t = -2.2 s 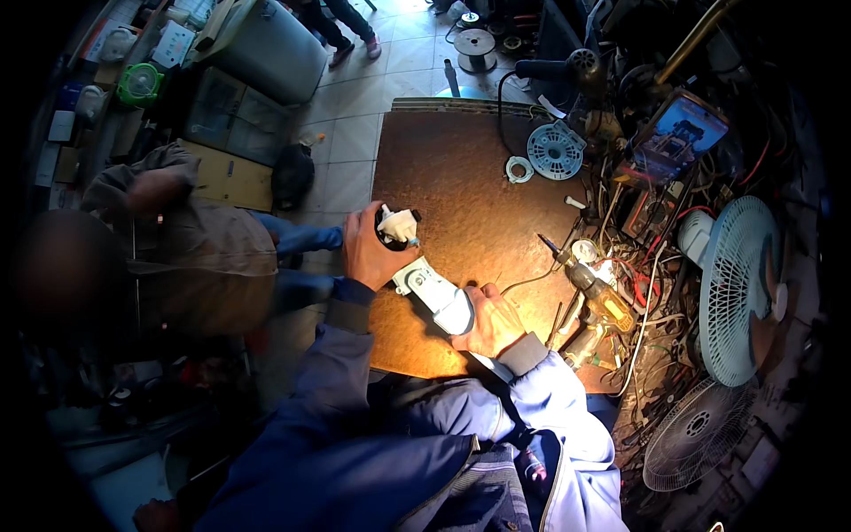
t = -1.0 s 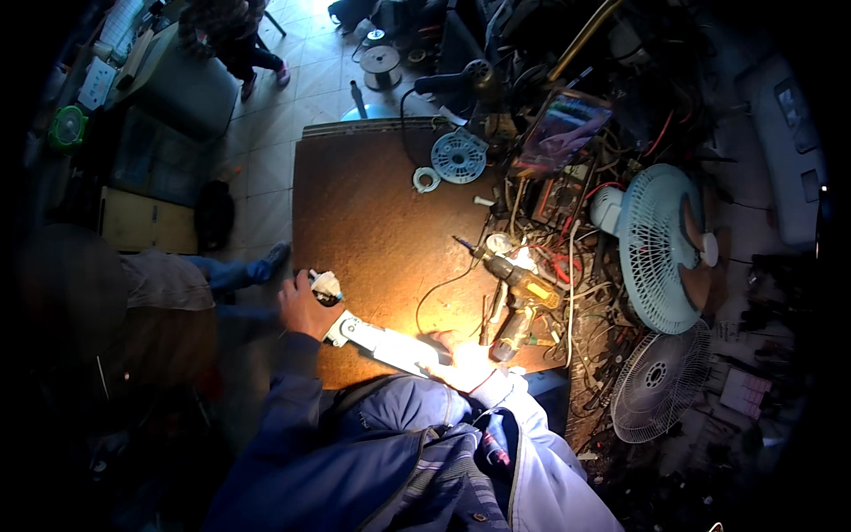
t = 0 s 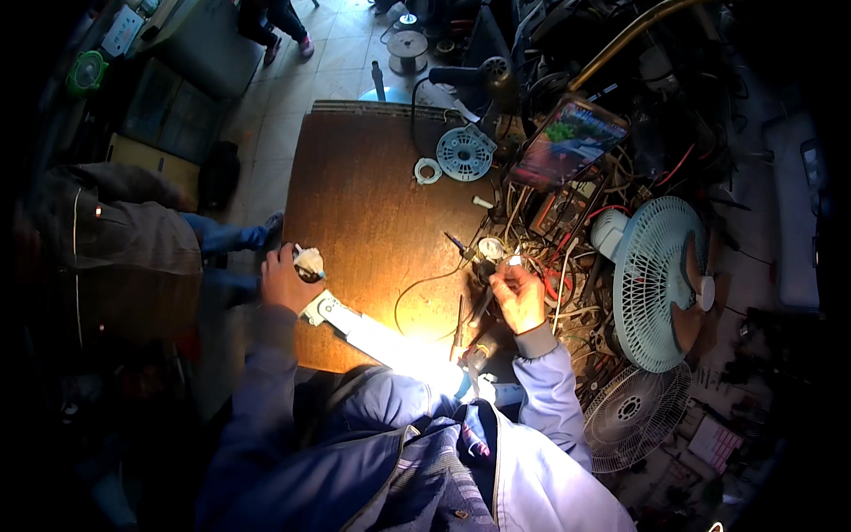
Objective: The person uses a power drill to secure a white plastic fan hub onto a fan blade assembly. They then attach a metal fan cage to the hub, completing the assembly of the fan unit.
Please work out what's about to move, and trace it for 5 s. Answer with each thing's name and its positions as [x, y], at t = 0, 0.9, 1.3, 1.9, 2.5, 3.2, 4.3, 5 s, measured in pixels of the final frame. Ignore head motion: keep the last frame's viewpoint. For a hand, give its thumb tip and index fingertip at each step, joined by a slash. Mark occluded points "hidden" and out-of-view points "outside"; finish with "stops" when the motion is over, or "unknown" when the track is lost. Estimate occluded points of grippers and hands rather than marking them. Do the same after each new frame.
white power cord with plug: [560, 295] [588, 256] [523, 232] [522, 165] [530, 257] [505, 257] stops
right hand: [494, 279]/[495, 273] [583, 257]/[588, 264] [530, 236]/[522, 250] [524, 162]/[514, 166] [540, 151]/[531, 155] [466, 290]/[481, 277] [429, 399]/[452, 378] [440, 397]/[458, 375]

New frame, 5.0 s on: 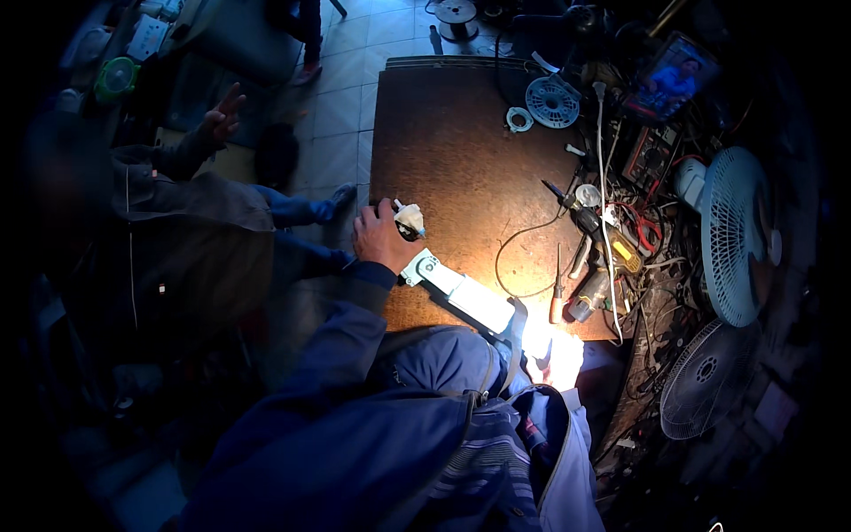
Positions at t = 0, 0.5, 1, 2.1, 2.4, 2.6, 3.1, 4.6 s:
white power cord with plug: [604, 213] [604, 213] [604, 213] [603, 207] [603, 208] [603, 209] [594, 212] [554, 256]
right hand: [535, 357]/[555, 332] [538, 356]/[555, 327] [534, 358]/[551, 329] [601, 109]/[607, 115] [601, 109]/[605, 112] [601, 110]/[606, 113] [591, 136]/[596, 145] [605, 274]/[616, 266]

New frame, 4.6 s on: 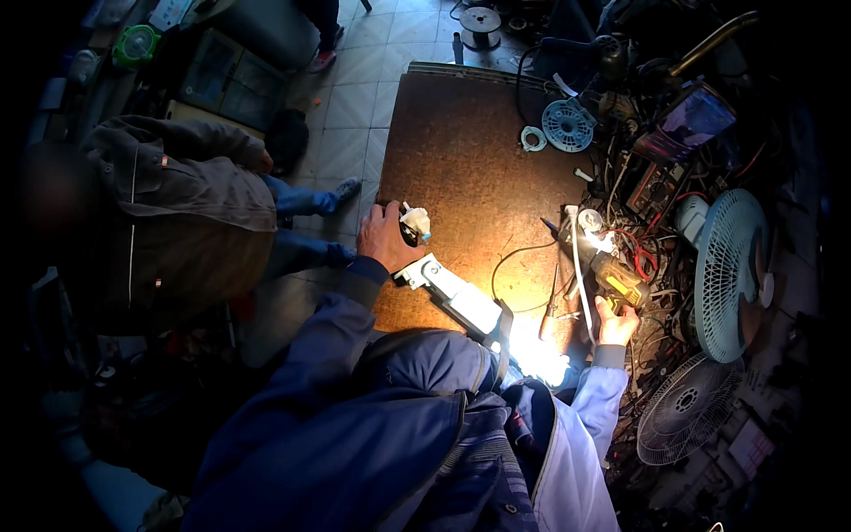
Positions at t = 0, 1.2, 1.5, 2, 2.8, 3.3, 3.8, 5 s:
yellow and black cordless drill: [613, 275] [526, 317] [516, 337] [513, 335] [511, 333] [511, 333] [510, 330] [506, 325]
right hand: [598, 298]/[610, 291] [523, 344]/[510, 339] [510, 354]/[495, 345] [508, 357]/[489, 347] [504, 359]/[484, 345] [503, 359]/[484, 345] [497, 360]/[478, 344] [491, 359]/[476, 346]

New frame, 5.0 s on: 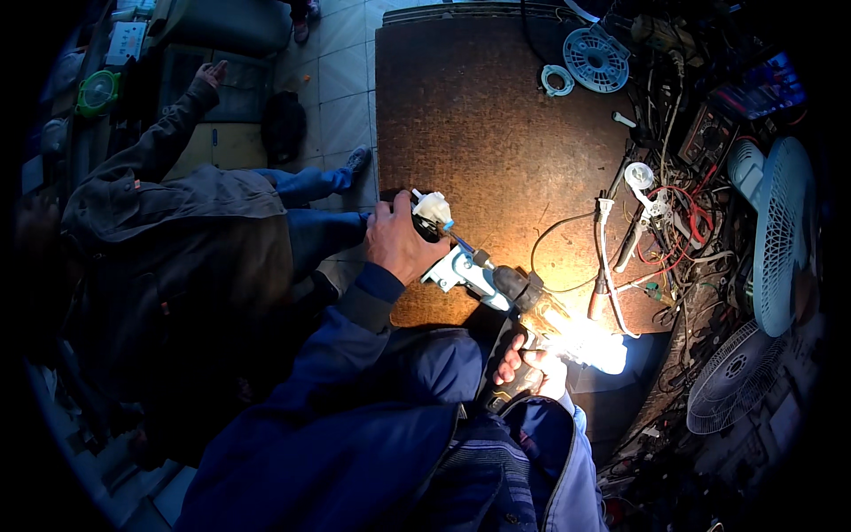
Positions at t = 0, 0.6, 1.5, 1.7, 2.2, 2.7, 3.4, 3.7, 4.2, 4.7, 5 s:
fan stand with black motor: [473, 275] [474, 278] [482, 286] [486, 286] [476, 284] [481, 285] [471, 288] [476, 280] [504, 273] [486, 254] [491, 250]
yellow and black cordless drill: [551, 317] [548, 318] [647, 334] [626, 310] [636, 222] [630, 211] stops
left hand: [440, 237]/[406, 195] [443, 236]/[406, 196] [440, 239]/[403, 194] [445, 239]/[409, 193] [442, 246]/[403, 187] [423, 281]/[409, 271] [427, 254]/[415, 235] [424, 236]/[413, 215] [470, 226]/[467, 212] [481, 228]/[475, 218] [487, 225]/[479, 215]
right hand: [535, 357]/[518, 341] [531, 354]/[515, 334] [623, 354]/[629, 329] [617, 329]/[638, 296] [662, 239]/[658, 212] [586, 305]/[598, 278] [541, 318]/[547, 293] [539, 322]/[533, 298] [601, 222]/[605, 207] [609, 107]/[605, 79] [617, 79]/[618, 63]

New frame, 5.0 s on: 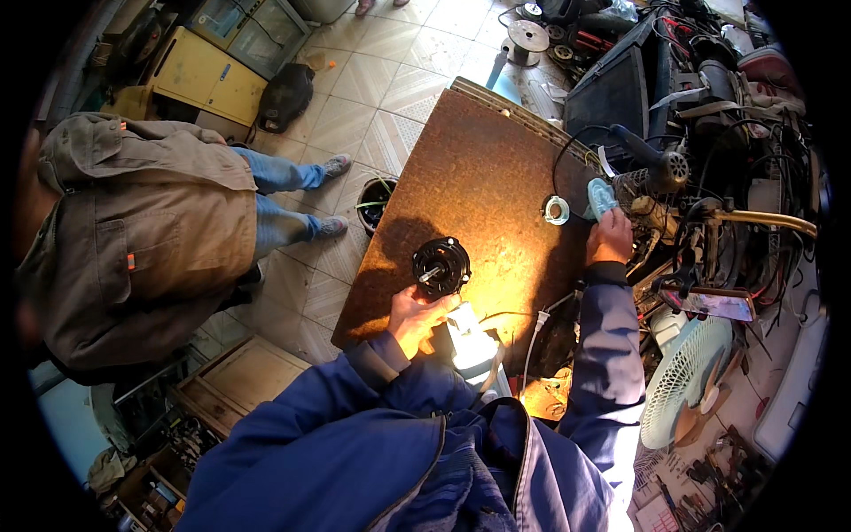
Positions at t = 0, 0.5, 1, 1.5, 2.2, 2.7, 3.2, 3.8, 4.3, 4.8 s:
fan stand with black motor: [465, 329] [433, 341] stops
round slotted plastic motor cover: [602, 199] [497, 322] [383, 340] [381, 372] [420, 283] [431, 276] [438, 271] [494, 276] [494, 280] [486, 283]
left hand: [455, 300]/[449, 287] [414, 370]/[424, 316] [370, 320]/[386, 304] [374, 352]/[383, 347] [394, 277]/[397, 242] [415, 273]/[412, 244] [422, 269]/[422, 244] [480, 281]/[471, 256] [461, 271]/[465, 262] [451, 273]/[455, 262]
right hand: [598, 223]/[606, 212] [491, 358]/[494, 339] [454, 357]/[490, 318] [424, 376]/[417, 335] [450, 309]/[465, 278] [462, 294]/[473, 279] [464, 293]/[468, 290] [515, 297]/[506, 296] [507, 300]/[499, 288] [497, 306]/[492, 291]

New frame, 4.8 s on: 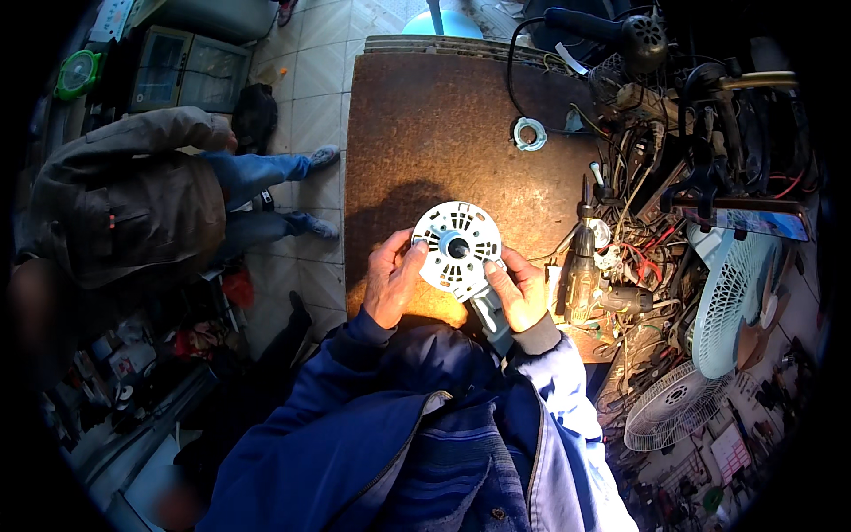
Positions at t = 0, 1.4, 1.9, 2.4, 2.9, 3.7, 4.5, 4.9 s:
round slotted plastic motor cover: [456, 247] [432, 270] [419, 274] [451, 257] [452, 256] [456, 253] [471, 256] [467, 256]
left hand: [424, 244]/[430, 229] [434, 291]/[395, 229] [420, 301]/[371, 228] [454, 276]/[421, 216] [453, 274]/[425, 214] [453, 270]/[430, 207] [468, 277]/[447, 211] [468, 278]/[444, 214]
right hand: [488, 265]/[482, 248] [484, 285]/[481, 258] [500, 282]/[481, 257] [496, 280]/[483, 259] [493, 273]/[484, 254] [490, 276]/[487, 251] [508, 279]/[499, 267] [511, 273]/[500, 262]

